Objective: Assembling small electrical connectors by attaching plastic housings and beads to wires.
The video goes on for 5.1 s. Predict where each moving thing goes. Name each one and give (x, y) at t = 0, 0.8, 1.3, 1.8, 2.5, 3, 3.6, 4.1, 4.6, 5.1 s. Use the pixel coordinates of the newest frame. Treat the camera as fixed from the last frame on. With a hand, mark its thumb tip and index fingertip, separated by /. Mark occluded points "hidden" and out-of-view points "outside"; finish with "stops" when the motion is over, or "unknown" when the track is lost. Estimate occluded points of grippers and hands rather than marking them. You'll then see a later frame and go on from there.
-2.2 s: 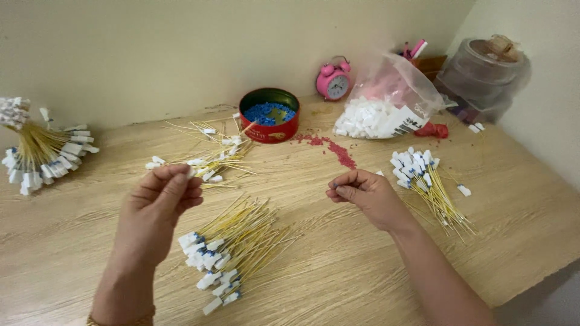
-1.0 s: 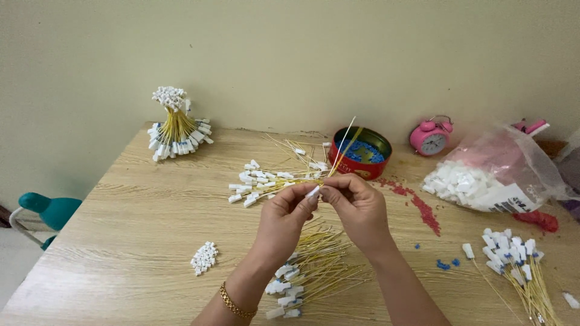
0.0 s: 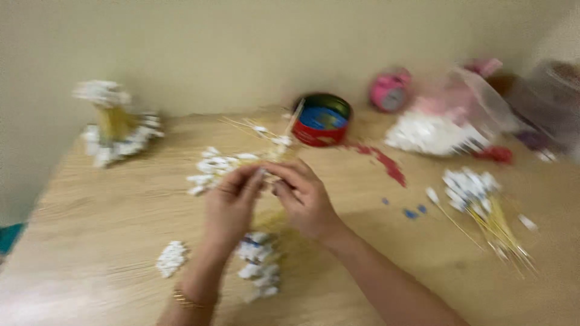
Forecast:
white connector with yellow wires: (264, 172) (229, 227) hidden hidden hidden hidden hidden hidden hidden hidden
white connector with yellow wires: hidden hidden hidden hidden (244, 181) (256, 186) (263, 184) (261, 198) (234, 218) (234, 218)
small blue plastic bead: hidden hidden hidden hidden (376, 195) (260, 184) (265, 180) (263, 196) hidden hidden
small blue plastic bead: hidden hidden hidden hidden hidden hidden hidden hidden (411, 215) (370, 204)
left hand: (257, 178)/(260, 168) (224, 216)/(224, 207) (243, 186)/(239, 182) (235, 188)/(238, 184) (248, 190)/(244, 192) (258, 194)/(265, 185) (262, 188)/(268, 180) (260, 199)/(258, 192) (225, 208)/(219, 200) (208, 211)/(204, 198)
right hand: (278, 183)/(270, 165) (384, 207)/(386, 206) (385, 204)/(388, 199) (391, 202)/(393, 193) (380, 200)/(379, 190) (266, 187)/(262, 183) (268, 190)/(261, 178) (305, 195)/(299, 185) (413, 207)/(416, 206) (407, 189)/(414, 188)

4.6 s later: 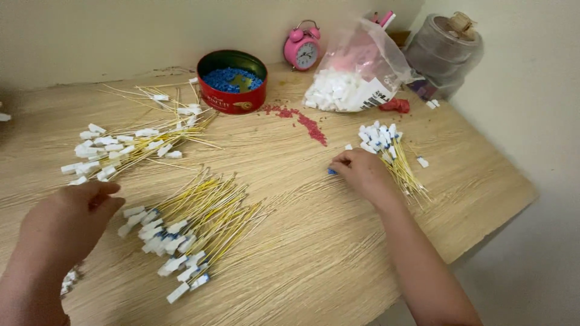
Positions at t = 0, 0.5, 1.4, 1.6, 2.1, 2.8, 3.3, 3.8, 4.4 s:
white connector with yellow wires: hidden (100, 186) (143, 174) (160, 158) (170, 154) (172, 155) (164, 155) (151, 220) hidden
small blue plastic bead: (332, 171) (292, 168) (172, 158) (166, 160) hidden hidden (157, 152) hidden hidden
left hand: (122, 203)/(113, 194) (98, 211)/(89, 196) (140, 183)/(129, 190) (149, 170)/(142, 171) (163, 160)/(156, 152) (166, 160)/(169, 149) (161, 158)/(165, 146) (150, 212)/(141, 193) (72, 185)/(60, 184)
right hand: (332, 164)/(336, 162) (325, 147)/(331, 145) (178, 160)/(172, 155) (175, 158)/(169, 155) (175, 151)/(169, 146) (174, 153)/(163, 149) (177, 166)/(150, 150) (212, 127)/(195, 110) (222, 142)/(214, 129)

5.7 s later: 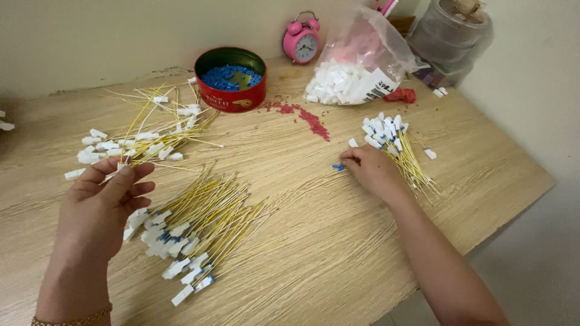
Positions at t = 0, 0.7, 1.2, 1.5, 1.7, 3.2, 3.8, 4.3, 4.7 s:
white connector with yellow wires: (123, 166) (116, 165) (129, 165) (140, 164) (146, 163) (157, 163) (133, 225) hidden hidden
small blue plastic bead: hidden (334, 160) (267, 159) (205, 158) (171, 171) hidden hidden hidden hidden
left hand: (125, 167)/(127, 163) (118, 166)/(125, 165) (124, 168)/(142, 165) (136, 166)/(149, 168) (144, 170)/(154, 170) (161, 167)/(165, 160) (152, 222)/(148, 207) (103, 184)/(94, 185) (134, 188)/(132, 179)
right hand: (343, 161)/(343, 159) (338, 161)/(341, 160) (325, 142)/(331, 143) (217, 156)/(207, 154) (175, 171)/(172, 167) (177, 168)/(154, 158) (269, 173)/(257, 165) (353, 172)/(352, 165) (335, 168)/(340, 161)

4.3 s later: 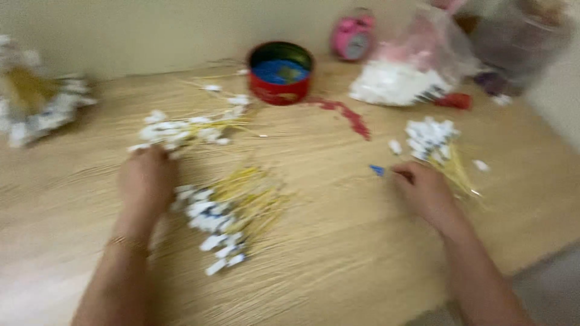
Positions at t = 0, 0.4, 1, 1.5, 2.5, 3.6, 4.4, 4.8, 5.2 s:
white connector with yellow wires: hidden (192, 158) (229, 160) (226, 154) (217, 195) hidden hidden hidden hidden
white connector with yellow wires: hidden hidden hidden hidden hidden (162, 131) (215, 147) (219, 150) (228, 151)
small blue plastic bead: hidden hidden hidden hidden hidden (377, 166) (231, 145) (225, 147) (226, 145)
left hand: (167, 158)/(160, 159) (192, 164)/(190, 157) (230, 167)/(228, 155) (228, 160)/(229, 151) (210, 188)/(208, 173) (154, 132)/(166, 131) (216, 151)/(221, 150) (220, 152)/(227, 146) (232, 156)/(237, 148)
right hand: (396, 177)/(396, 170) (378, 171)/(384, 165) (257, 154)/(253, 153) (221, 148)/(218, 143) (280, 134)/(270, 125) (375, 175)/(383, 175) (237, 146)/(232, 143) (231, 148)/(229, 144) (235, 144)/(231, 143)

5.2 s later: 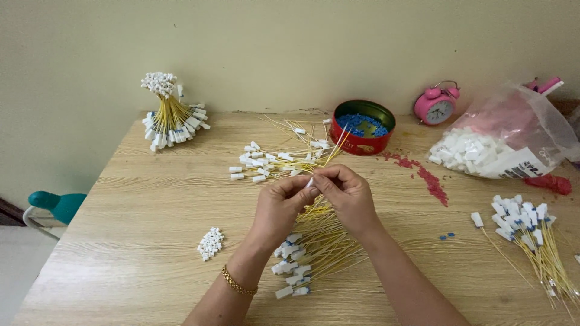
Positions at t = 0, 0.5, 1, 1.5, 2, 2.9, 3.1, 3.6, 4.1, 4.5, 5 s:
white connector with yellow wires: (311, 182) (310, 179) (306, 179) (306, 181) (307, 178) (309, 188) (292, 216) hidden hidden hidden hidden
white connector with yellow wires: hidden hidden hidden hidden hidden hidden hidden hidden (259, 168) (267, 159) (307, 179)
small blue plastic bead: hidden hidden hidden hidden hidden hidden hidden hidden (443, 232) (391, 209) (313, 173)
left hand: (314, 188)/(318, 181) (309, 183)/(314, 180) (308, 183)/(311, 179) (307, 184)/(310, 179) (307, 181)/(310, 175) (307, 186)/(310, 181) (296, 222)/(297, 208) (263, 178)/(264, 165) (263, 171)/(262, 167) (268, 159)/(273, 160) (296, 173)/(308, 177)
right hand: (318, 177)/(314, 176) (317, 185)/(312, 173) (314, 186)/(308, 173) (312, 188)/(308, 177) (313, 182)/(310, 175) (321, 193)/(309, 186) (365, 181)/(357, 175) (475, 249)/(473, 240) (446, 238)/(446, 231) (417, 222)/(420, 220) (317, 177)/(315, 172)

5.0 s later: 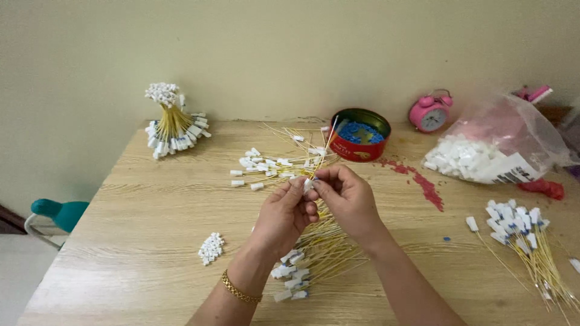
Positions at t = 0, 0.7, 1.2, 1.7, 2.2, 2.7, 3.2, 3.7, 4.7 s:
white connector with yellow wires: (307, 185) (310, 184) (310, 182) (312, 194) (295, 219) hidden hidden hidden hidden
white connector with yellow wires: hidden hidden hidden hidden hidden hidden (261, 179) (295, 178) (311, 184)
small blue plastic bead: (314, 179) (316, 180) (313, 177) (316, 193) hidden hidden hidden hidden hidden
small blue plastic bead: (446, 239) (446, 239) (446, 239) (446, 239) (458, 239) (424, 212) (369, 170) (337, 180) (322, 177)
left hand: (297, 179)/(309, 184) (313, 188)/(320, 183) (312, 187)/(318, 182) (311, 195)/(311, 190) (291, 214)/(292, 209) (268, 189)/(268, 183) (269, 188)/(263, 186) (292, 176)/(302, 177) (313, 187)/(316, 176)
right hand: (317, 183)/(315, 178) (321, 181)/(317, 177) (319, 183)/(313, 178) (370, 195)/(362, 184) (457, 242)/(460, 238) (409, 212)/(403, 205) (360, 169)/(356, 168) (332, 185)/(325, 181) (318, 189)/(311, 175)

